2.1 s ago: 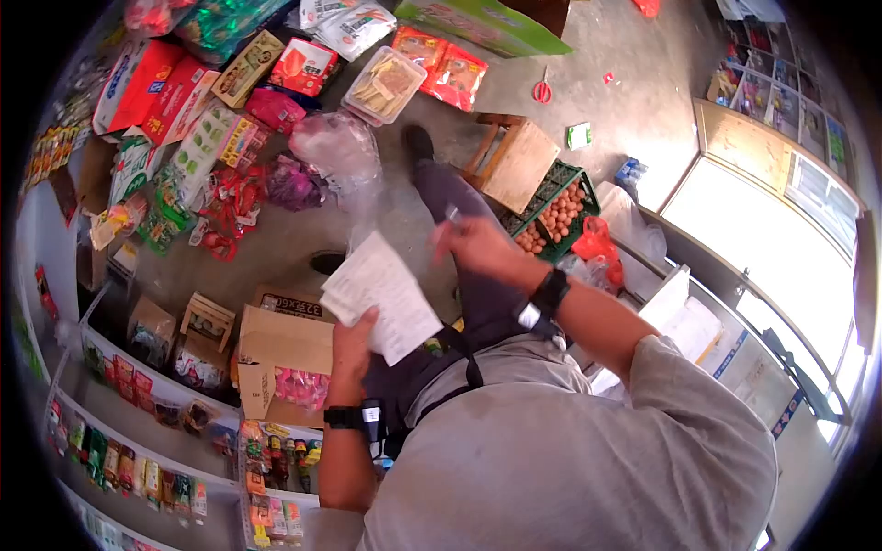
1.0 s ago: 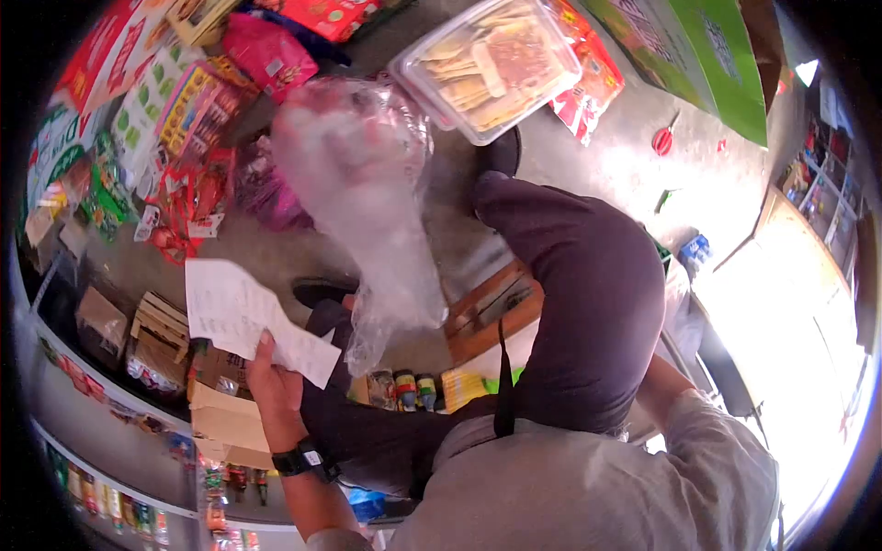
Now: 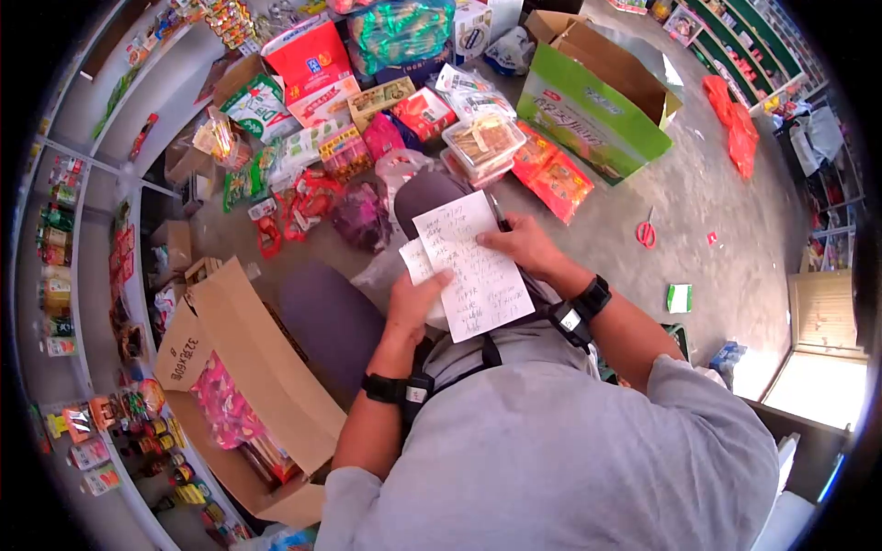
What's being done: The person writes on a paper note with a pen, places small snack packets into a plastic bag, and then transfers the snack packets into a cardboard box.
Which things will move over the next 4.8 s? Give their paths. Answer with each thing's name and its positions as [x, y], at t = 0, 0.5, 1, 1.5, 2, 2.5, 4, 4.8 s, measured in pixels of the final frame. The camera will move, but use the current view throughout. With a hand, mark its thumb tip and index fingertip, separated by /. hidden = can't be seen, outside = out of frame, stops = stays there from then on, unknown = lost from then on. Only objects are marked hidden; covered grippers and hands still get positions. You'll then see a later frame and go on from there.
white handwritten paper notes: [469, 264] [470, 267] [465, 275] [462, 276] [459, 277] [460, 273] [570, 144] [563, 140]
black pen: [504, 226] [510, 215] [467, 200] [469, 214] [465, 215] [485, 212] [625, 172] [618, 162]
translucent plastic bag: [400, 179] [400, 179] [400, 179] [400, 179] [400, 179] [400, 179] [420, 210] [425, 218]
left hand: [447, 271]/[443, 259] [434, 257]/[433, 248] [433, 260]/[434, 251] unknown
right hand: [479, 240]/[477, 233] [498, 189]/[477, 171] [453, 212]/[445, 214] [447, 227]/[447, 221] [445, 225]/[447, 223] [459, 216]/[457, 212] [587, 143]/[593, 137] [577, 137]/[584, 128]

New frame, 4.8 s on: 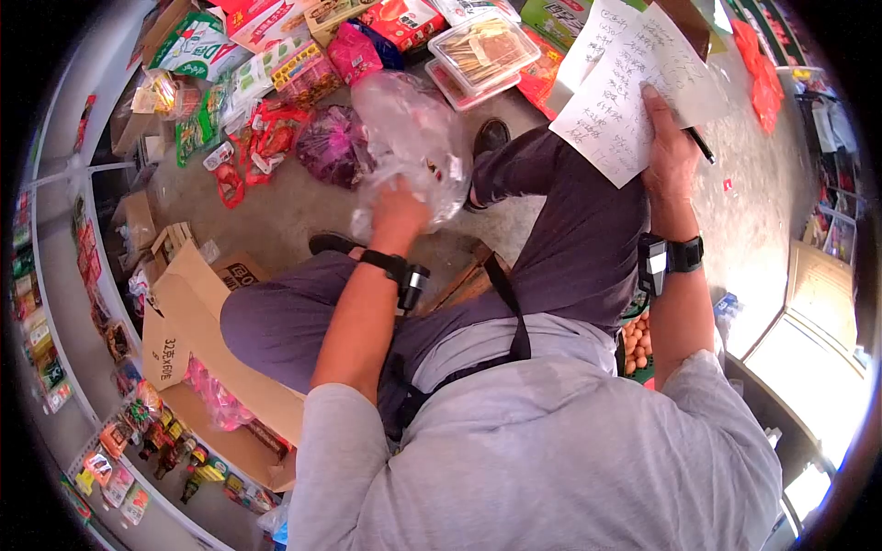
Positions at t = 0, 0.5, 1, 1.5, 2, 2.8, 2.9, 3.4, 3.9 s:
white handwritten paper notes: [627, 90] [643, 88] [513, 31] [488, 28] stops
black pen: [699, 143] [706, 137] [557, 30] outside [437, 90] [432, 55] [430, 22] [422, 75] [391, 51]
translucent plastic bag: [409, 149] [404, 152] [404, 140] [393, 141] [383, 166] [380, 193] [365, 186] [355, 215] [330, 222]
red and white snack packets: [395, 157] [395, 157] [395, 157] [395, 157] [406, 155] [394, 186] [383, 171] [360, 193] [344, 200]
left hand: [420, 202]/[395, 179] [355, 215]/[336, 209] [356, 207]/[332, 182] [353, 149]/[357, 171] [328, 234]/[340, 257] [291, 304]/[308, 299] [247, 304]/[264, 297] [231, 272]/[239, 271] [201, 319]/[207, 316]
right hand: [648, 90]/[655, 76] [658, 87]/[662, 77] [525, 23]/[526, 21] outside [439, 81]/[441, 60] [444, 55]/[439, 48] [442, 25]/[435, 16] [425, 69]/[420, 67] [385, 61]/[390, 58]

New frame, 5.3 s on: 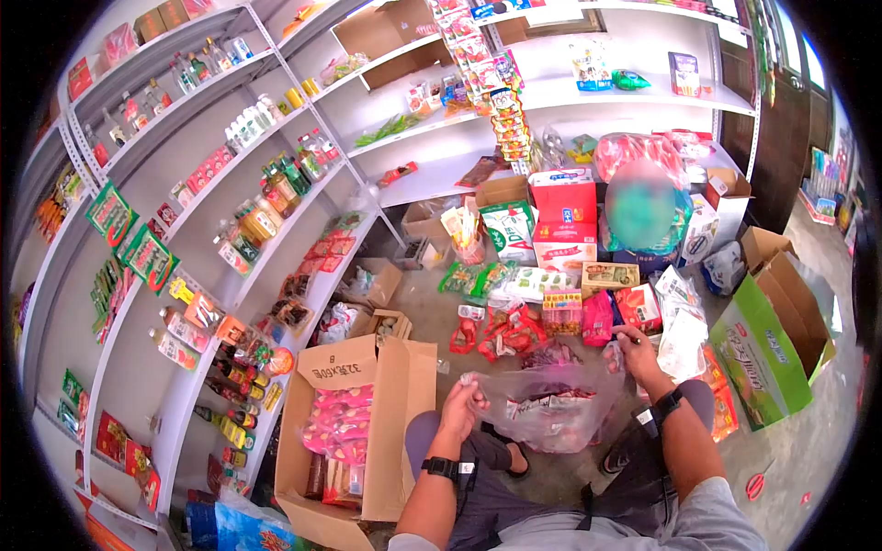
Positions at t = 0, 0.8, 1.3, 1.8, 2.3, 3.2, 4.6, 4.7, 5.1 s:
translucent plastic bag: [551, 405] [550, 403] [551, 402] [551, 402] [550, 400] [554, 397] [559, 400] [560, 400] [573, 395]
red and white snack packets: [551, 404] [549, 403] [550, 403] [550, 402] [550, 402] [553, 400] [558, 402] [561, 401] [580, 397]
left hand: [474, 384]/[477, 377] [475, 383]/[480, 376] [477, 383]/[482, 376] [477, 384]/[482, 378] [479, 385]/[484, 379] [480, 385]/[484, 379] [469, 386]/[469, 386] [467, 376]/[456, 369] [564, 384]/[561, 378]
right hand: [618, 334]/[612, 336] [612, 341]/[608, 339] [616, 338]/[614, 340] [615, 337]/[614, 340] [616, 337]/[615, 337] [616, 337]/[614, 336] [617, 334]/[615, 337] [617, 339]/[614, 340] [615, 355]/[611, 353]

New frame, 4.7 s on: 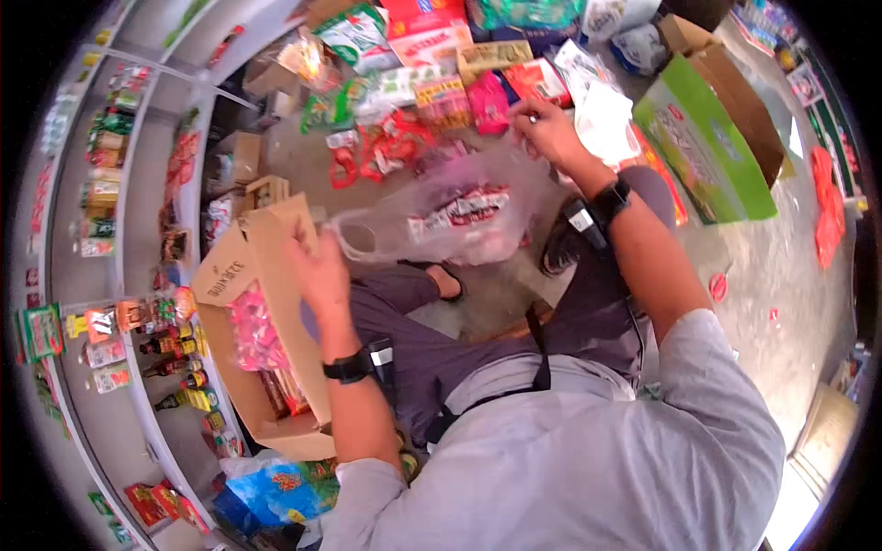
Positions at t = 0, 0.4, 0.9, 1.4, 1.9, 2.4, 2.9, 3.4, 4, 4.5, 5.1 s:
translucent plastic bag: [455, 214] [469, 204] [483, 168] [480, 142] [481, 150] [485, 156] [483, 153] [486, 148] [496, 154] [494, 172] [490, 179]
red and white snack packets: [462, 211] [487, 196] [493, 216] [486, 230] [479, 227] [481, 225] [475, 231] [473, 234] [465, 227] [470, 220] [473, 218]
left hand: [319, 227]/[304, 223] [458, 189]/[453, 182] [477, 224]/[471, 225] [458, 224]/[454, 223] [444, 231]/[441, 229] [455, 232]/[455, 228] [426, 229]/[422, 226] [429, 245]/[421, 244] [423, 233]/[411, 231] [429, 222]/[422, 212] [443, 236]/[444, 232]
right hand: [512, 115]/[509, 118] [515, 138]/[508, 136] [523, 135]/[512, 132] [520, 123]/[511, 122] [519, 123]/[511, 124] [518, 125]/[510, 125] [513, 126]/[511, 128] [513, 119]/[507, 122] [517, 124]/[508, 119] [515, 119]/[514, 124] [514, 122]/[512, 127]

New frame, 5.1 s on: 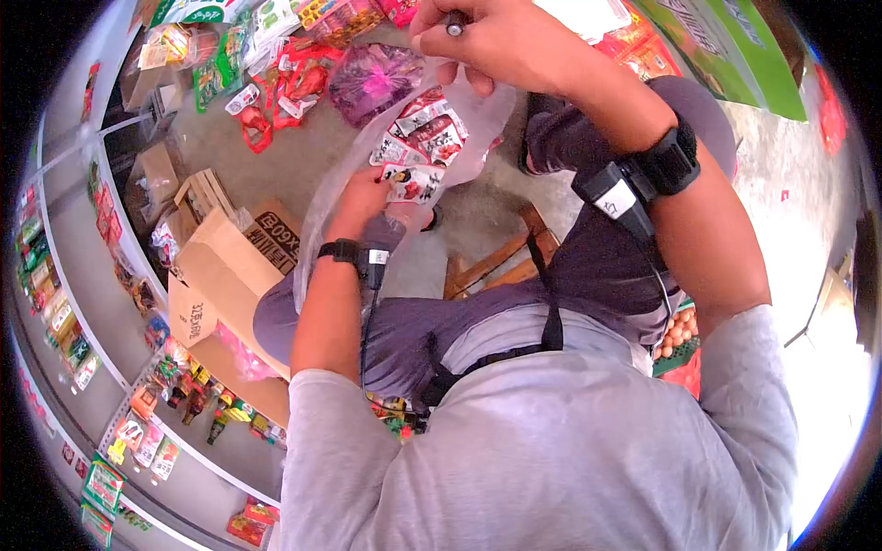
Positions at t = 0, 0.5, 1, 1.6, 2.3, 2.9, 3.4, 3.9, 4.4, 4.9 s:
black pen: [455, 23] [462, 19] [445, 28] [442, 30] [439, 27] [441, 34] [454, 42] [453, 28] stops
translucent plastic bag: [411, 158] [381, 117] [364, 113] [363, 113] [364, 111] [373, 106] [382, 117] [382, 110] [382, 124] [379, 124]
red and white snack packets: [419, 146] [431, 146] [432, 154] [429, 156] [428, 156] [434, 157] [436, 161] [455, 150] stops
left hand: [389, 183]/[389, 175] [401, 159]/[398, 149] [400, 169]/[403, 166] [408, 181]/[412, 170] [405, 181]/[409, 177] [410, 170]/[414, 162] [418, 186]/[420, 174] [452, 181]/[450, 172] [453, 197]/[447, 190] [458, 203]/[455, 189]
right hand: [425, 39]/[425, 44] [418, 28]/[423, 38] [404, 36]/[406, 42] [405, 39]/[409, 45] [393, 33]/[406, 40] [398, 40]/[406, 42] [413, 56]/[408, 45] [407, 44]/[415, 51] stops

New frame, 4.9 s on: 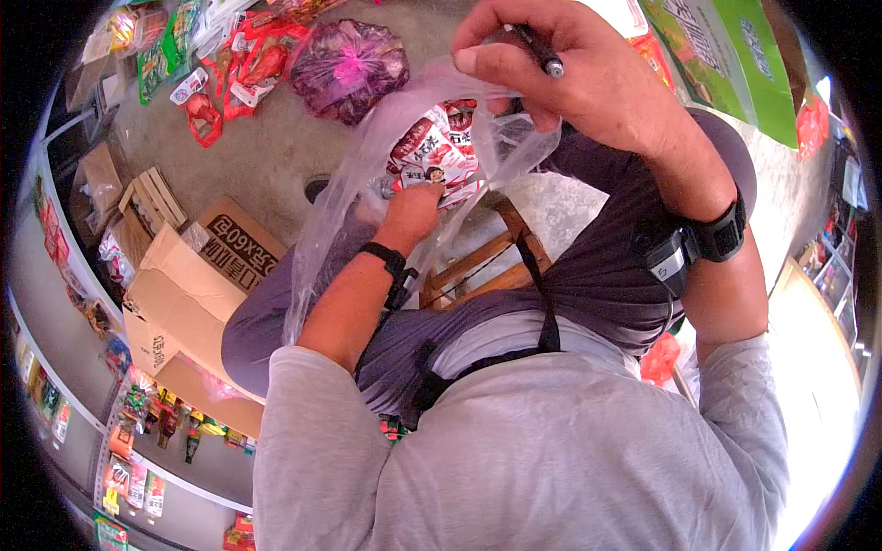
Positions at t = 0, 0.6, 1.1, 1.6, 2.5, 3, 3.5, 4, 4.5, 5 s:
black pen: [539, 50] [537, 51] [534, 51] [539, 48] [531, 50] [529, 50] [531, 58] [517, 50] [544, 188] [716, 312]
translucent plastic bag: [416, 163] [415, 164] [418, 159] [417, 162] [420, 163] [423, 153] [426, 161] [441, 201] [445, 277] [432, 282]
red and white snack packets: [436, 150] [438, 151] [438, 148] [445, 150] [441, 150] [440, 148] [446, 153] [442, 196] [458, 277] [422, 303]
left hand: [441, 207]/[436, 191] [436, 196]/[430, 185] [422, 146]/[412, 134] [436, 180]/[430, 173] [419, 172]/[405, 155] [421, 162]/[383, 127] [435, 190]/[433, 190] [401, 207]/[387, 166] [382, 287]/[396, 278] [245, 246]/[269, 227]
right hand: [465, 51]/[471, 65] [468, 56]/[470, 69] [463, 53]/[467, 66] [465, 53]/[466, 62] [462, 59]/[467, 68] [467, 55]/[470, 67] [464, 63]/[469, 71] [451, 63]/[449, 56] [493, 217]/[483, 184] [729, 289]/[751, 202]

